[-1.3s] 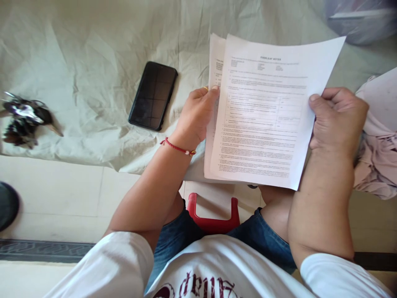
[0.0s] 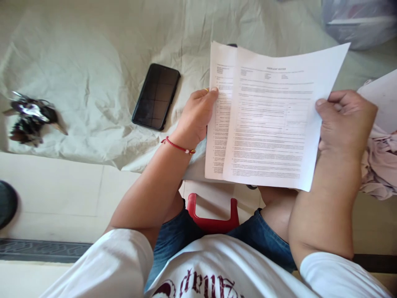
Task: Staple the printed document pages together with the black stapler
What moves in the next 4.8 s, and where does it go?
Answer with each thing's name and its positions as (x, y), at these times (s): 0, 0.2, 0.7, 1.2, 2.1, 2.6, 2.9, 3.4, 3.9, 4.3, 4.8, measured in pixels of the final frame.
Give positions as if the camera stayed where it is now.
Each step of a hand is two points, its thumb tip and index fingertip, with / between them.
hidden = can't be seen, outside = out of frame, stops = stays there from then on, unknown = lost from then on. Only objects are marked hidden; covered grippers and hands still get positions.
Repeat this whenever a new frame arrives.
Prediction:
stack of printed document pages: (267, 118) (272, 116) (269, 117) (271, 119) (273, 119) (267, 119) (262, 120) (256, 121) (254, 121) (251, 120) (244, 120)
left hand: (220, 87)/(220, 92) (219, 84)/(219, 91) (221, 76)/(217, 94) (223, 80)/(212, 97) (226, 79)/(216, 92) (220, 80)/(219, 93) (221, 78)/(218, 98) (221, 83)/(221, 91) (222, 80)/(220, 94) (220, 83)/(221, 91) (222, 83)/(221, 91)
right hand: (314, 106)/(318, 100) (325, 109)/(329, 99) (326, 112)/(328, 100) (337, 117)/(340, 106) (339, 107)/(344, 106) (320, 101)/(321, 98) (310, 99)/(310, 98) (298, 101)/(298, 102) (296, 102)/(295, 104) (289, 105)/(291, 108) (274, 124)/(283, 111)

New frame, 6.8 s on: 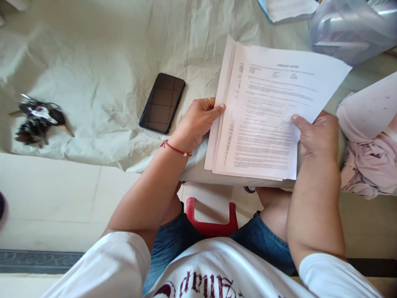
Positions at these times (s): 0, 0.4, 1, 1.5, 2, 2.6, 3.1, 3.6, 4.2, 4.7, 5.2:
stack of printed document pages: (265, 113) (270, 113) (279, 111) (279, 111) (278, 111) (277, 110) (277, 107) (272, 107) (269, 107) (266, 106) (267, 111)
left hand: (231, 103)/(225, 110) (231, 107)/(227, 111) (229, 112)/(225, 110) (227, 110)/(225, 111) (227, 110)/(225, 111) (231, 109)/(225, 110) unknown
right hand: (291, 118)/(293, 106) (296, 118)/(298, 103) (309, 117)/(312, 103) (309, 116)/(312, 102) (309, 116)/(310, 103) (306, 115)/(309, 102) (303, 116)/(307, 107) (295, 115)/(300, 108) (290, 113)/(295, 109) (286, 113)/(291, 107) (294, 114)/(300, 104)

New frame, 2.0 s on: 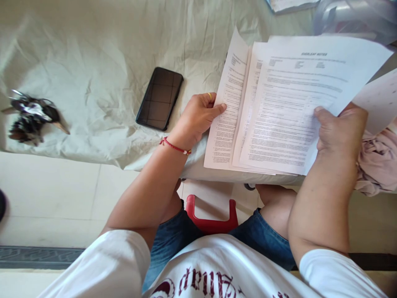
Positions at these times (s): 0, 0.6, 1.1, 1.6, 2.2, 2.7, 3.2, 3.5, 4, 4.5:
stack of printed document pages: (281, 107) (280, 106) (280, 103) (275, 102) (272, 102) (268, 102) (270, 107) (266, 110) (269, 107) (273, 104)
right hand: (312, 112)/(314, 98) (310, 111)/(313, 97) (307, 112)/(311, 102) (299, 111)/(304, 104) (294, 109)/(298, 104) (289, 109)/(294, 103) (297, 110)/(304, 99) (293, 113)/(298, 102) (294, 112)/(298, 101) (311, 101)/(318, 105)

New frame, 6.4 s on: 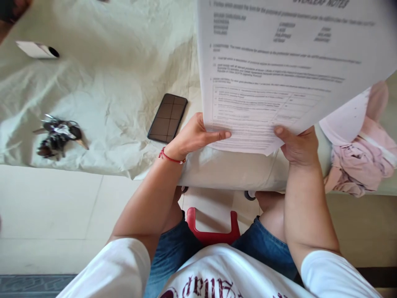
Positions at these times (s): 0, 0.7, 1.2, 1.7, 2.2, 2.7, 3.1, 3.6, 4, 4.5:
stack of printed document pages: (262, 79) (261, 84) (262, 88) (248, 107) (244, 115) (250, 135) (256, 151) (255, 159) stops
left hand: (235, 133)/(233, 124) (241, 132)/(237, 126) (222, 102)/(229, 111) (221, 109)/(223, 117) (215, 98)/(221, 111) (225, 102)/(217, 120) (240, 120)/(229, 136) (228, 123)/(225, 134) stops
right hand: (273, 128)/(276, 113) (271, 127)/(274, 109) (270, 119)/(266, 114) (272, 117)/(271, 119) (272, 121)/(269, 124) (276, 138)/(273, 141) (285, 132)/(283, 134) (281, 134)/(278, 135) stops

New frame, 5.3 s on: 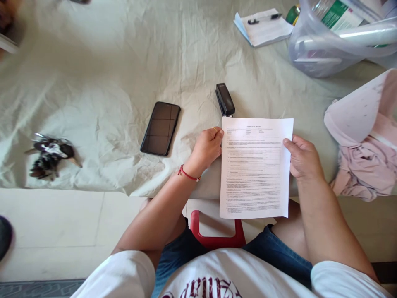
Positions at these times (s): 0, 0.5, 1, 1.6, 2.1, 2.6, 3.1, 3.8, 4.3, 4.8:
stack of printed document pages: (256, 166) (255, 165) (256, 178) (257, 180) (257, 180) (258, 181) (256, 180) (248, 179) (254, 173) (273, 158)
left hand: (223, 131)/(223, 141) (224, 132)/(226, 137) (233, 143)/(233, 150) (235, 147)/(234, 155) (234, 147)/(232, 157) (233, 148)/(230, 158) (231, 146)/(228, 156) (219, 141)/(220, 151) (220, 140)/(222, 150) (215, 138)/(217, 144)
right hand: (278, 138)/(279, 139) (281, 137)/(281, 136) (255, 130)/(247, 122) (250, 129)/(243, 135) (243, 133)/(235, 130) (240, 131)/(236, 137) (234, 133)/(231, 138) (280, 135)/(279, 139) (288, 130)/(290, 130) (319, 122)/(323, 130)

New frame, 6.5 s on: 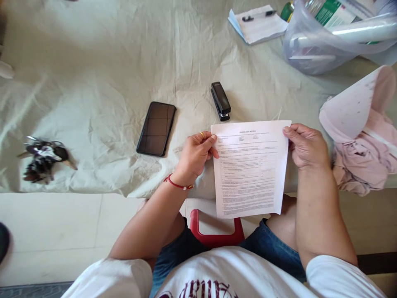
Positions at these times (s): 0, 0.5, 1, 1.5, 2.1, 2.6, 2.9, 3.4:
stack of printed document pages: (250, 168) (250, 172) (248, 179) (251, 182) (248, 187) (251, 179) (254, 178) (265, 176)
left hand: (216, 136)/(218, 141) (219, 139)/(217, 147) (221, 141)/(220, 148) (235, 148)/(227, 156) (232, 146)/(228, 156) (232, 160)/(227, 169) (236, 166)/(233, 174) (236, 182)/(222, 187)
right hand: (280, 128)/(285, 132) (277, 125)/(278, 117) (263, 134)/(256, 133) (238, 137)/(233, 139) (231, 136)/(238, 147) (247, 122)/(251, 135) (258, 118)/(262, 132) (276, 114)/(277, 125)

